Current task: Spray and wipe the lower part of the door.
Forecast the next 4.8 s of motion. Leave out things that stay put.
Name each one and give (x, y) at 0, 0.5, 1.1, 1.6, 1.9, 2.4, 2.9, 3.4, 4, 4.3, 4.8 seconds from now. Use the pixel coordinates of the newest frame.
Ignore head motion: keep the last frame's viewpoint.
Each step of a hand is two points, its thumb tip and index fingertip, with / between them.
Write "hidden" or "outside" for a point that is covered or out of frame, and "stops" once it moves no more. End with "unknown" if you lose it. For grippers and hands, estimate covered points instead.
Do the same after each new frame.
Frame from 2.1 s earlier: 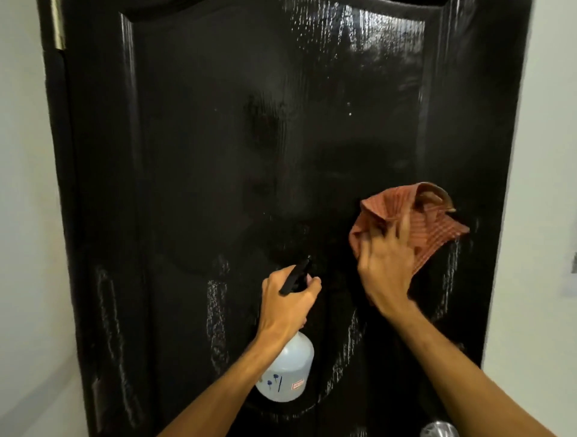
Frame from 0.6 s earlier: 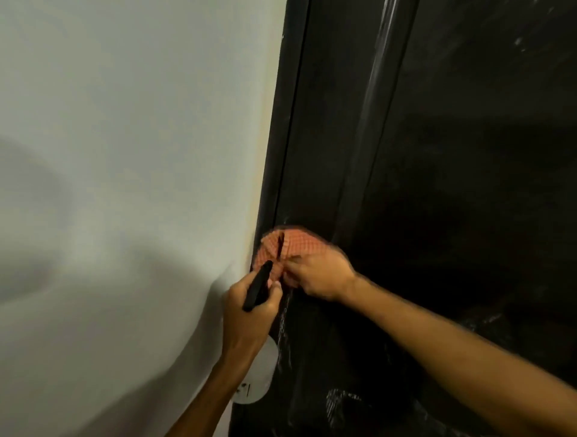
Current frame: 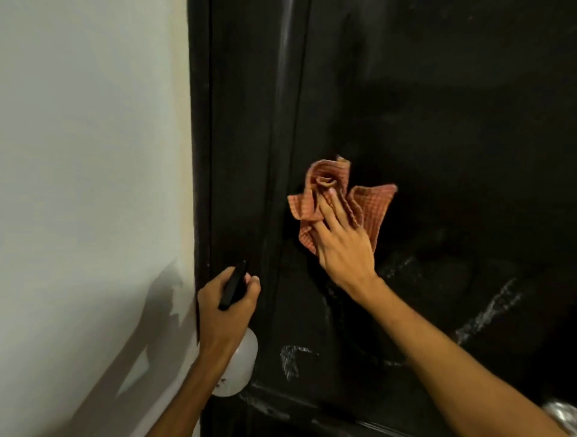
white spray bottle with black trigger: (237, 346) (352, 351) (480, 363) (522, 346) (545, 345) outside outside outside outside outside outside
orange checkered cloth: (338, 207) (419, 270) (516, 264) outside outside outside outside outside outside outside outside
left hand: (253, 278)/(253, 286) (362, 284)/(365, 294) (478, 290)/(495, 302) (534, 272)/(539, 286) (562, 274)/(563, 286) outside outside outside outside outside outside
right hand: (319, 235)/(314, 208) (393, 296)/(389, 258) (494, 279)/(492, 273) (566, 237)/(569, 230) (554, 301)/(550, 281) outside outside outside outside outside outside

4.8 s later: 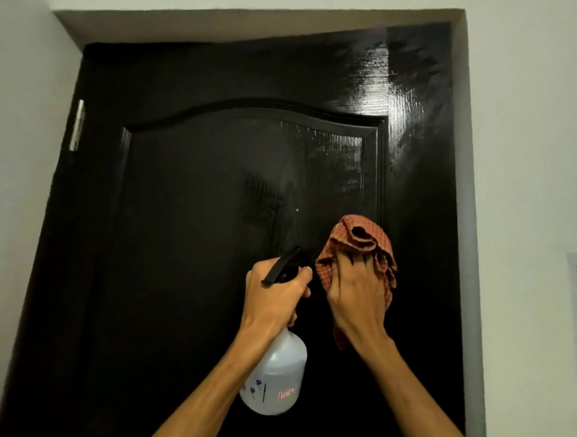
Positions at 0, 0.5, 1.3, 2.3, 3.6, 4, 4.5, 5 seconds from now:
white spray bottle with black trigger: (278, 352) (156, 331) outside outside outside outside outside outside
orange checkered cloth: (357, 261) (268, 210) (134, 193) (44, 429) outside outside outside outside
left hand: (304, 269)/(304, 285) (188, 251)/(187, 262) (26, 268)/(22, 279) outside outside outside outside outside
right hand: (340, 268)/(344, 241) (239, 236)/(237, 200) (107, 218)/(109, 187) outside outside outside outside outside

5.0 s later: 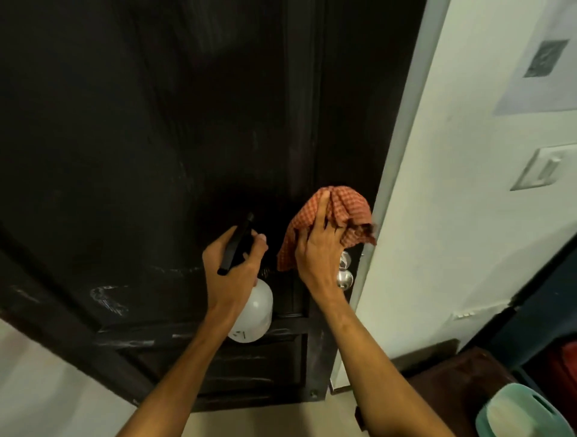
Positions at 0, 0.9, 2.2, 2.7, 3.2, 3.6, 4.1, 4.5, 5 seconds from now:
white spray bottle with black trigger: (250, 296) (210, 323) outside outside outside (33, 435) (92, 405) (152, 376) (190, 370)
orange checkered cloth: (329, 223) (300, 208) (82, 275) (59, 313) (78, 293) (120, 295) (199, 261) (236, 278) (261, 302)
left hand: (259, 237)/(261, 241) (217, 259)/(220, 267) (3, 345)/outside outside (14, 374)/outside (45, 375)/(34, 378) (106, 349)/(102, 349) (166, 323)/(163, 327) (204, 321)/(205, 320)
right hand: (305, 225)/(332, 195) (267, 215)/(290, 184) (98, 304)/(69, 284) (60, 328)/(47, 314) (92, 319)/(63, 301) (130, 314)/(112, 292) (182, 282)/(176, 257) (214, 294)/(215, 269) (246, 309)/(247, 291)

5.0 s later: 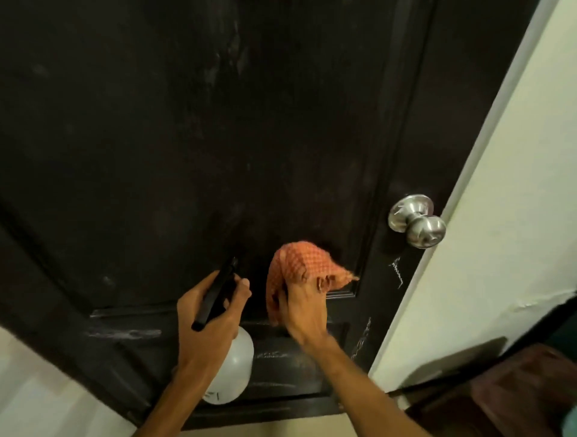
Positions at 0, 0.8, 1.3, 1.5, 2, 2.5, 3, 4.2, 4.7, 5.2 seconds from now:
white spray bottle with black trigger: (227, 351) (192, 359) (94, 355) (51, 363) (29, 399) (132, 390) (246, 361) (140, 410) (21, 417) outside
orange checkered cloth: (304, 275) (317, 259) (200, 225) (165, 226) (117, 286) (242, 304) (323, 263) (235, 291) (157, 315) (81, 338)
left hand: (245, 283)/(245, 284) (211, 289)/(212, 294) (109, 282)/(105, 284) (69, 287)/(60, 289) (43, 335)/(32, 333) (145, 324)/(143, 326) (258, 296)/(259, 300) (151, 343)/(145, 337) (34, 351)/(27, 350) (9, 369)/(4, 376)
right hand: (284, 284)/(286, 260) (288, 267)/(311, 229) (176, 266)/(163, 237) (147, 247)/(139, 221) (129, 316)/(105, 296) (235, 325)/(223, 310) (300, 276)/(314, 251) (207, 316)/(205, 297) unknown

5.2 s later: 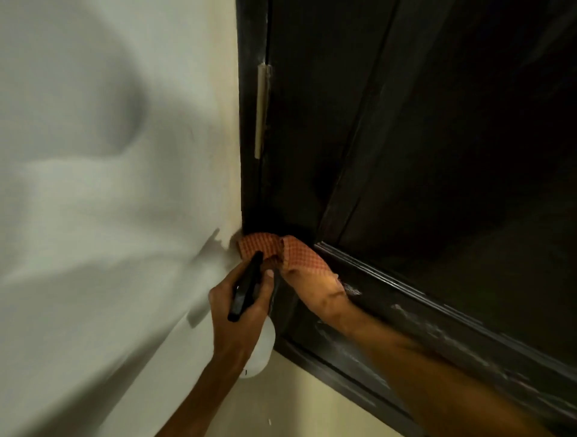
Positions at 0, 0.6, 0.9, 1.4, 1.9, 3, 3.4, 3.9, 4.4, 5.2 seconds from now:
white spray bottle with black trigger: (257, 333) (349, 381) (360, 388) outside outside (477, 432) (400, 394) (317, 351) (273, 321) (242, 305)
orange checkered cloth: (288, 257) (451, 343) (494, 371) (561, 389) outside outside (486, 349) (382, 293) (350, 276) (280, 197)
left hand: (273, 273)/(267, 276) (377, 335)/(374, 344) (393, 349)/(389, 355) (535, 417)/(517, 422) outside (555, 406)/(530, 404) (449, 355)/(440, 364) (347, 307)/(343, 315) (293, 275)/(290, 284) (251, 257)/(250, 267)
right hand: (285, 273)/(284, 265) (434, 355)/(440, 348) (455, 360)/(462, 349) (524, 383)/(543, 369) outside (569, 385)/outside (444, 349)/(453, 330) (358, 297)/(362, 280) (334, 282)/(334, 265) (260, 217)/(264, 192)

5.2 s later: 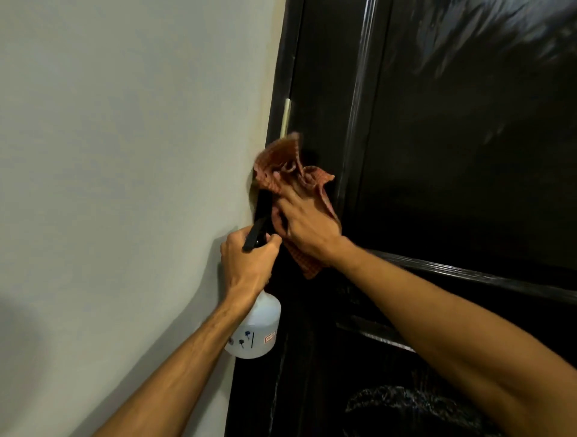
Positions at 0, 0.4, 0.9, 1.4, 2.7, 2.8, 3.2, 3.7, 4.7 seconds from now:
white spray bottle with black trigger: (255, 310) (266, 308) (292, 316) (331, 353) outside (573, 430) (402, 380) (296, 351) (306, 392)
orange checkered cloth: (295, 196) (348, 198) (350, 270) (465, 296) outside outside outside (345, 263) (384, 310)
left hand: (273, 235)/(271, 245) (285, 233)/(284, 244) (316, 240)/(313, 251) (358, 278)/(356, 290) outside outside (421, 298)/(420, 315) (311, 273)/(312, 284) (326, 311)/(325, 323)
right hand: (277, 215)/(279, 200) (315, 219)/(319, 183) (342, 289)/(333, 265) (452, 310)/(446, 281) outside outside (550, 334)/(549, 311) (337, 262)/(329, 249) (369, 319)/(367, 291)

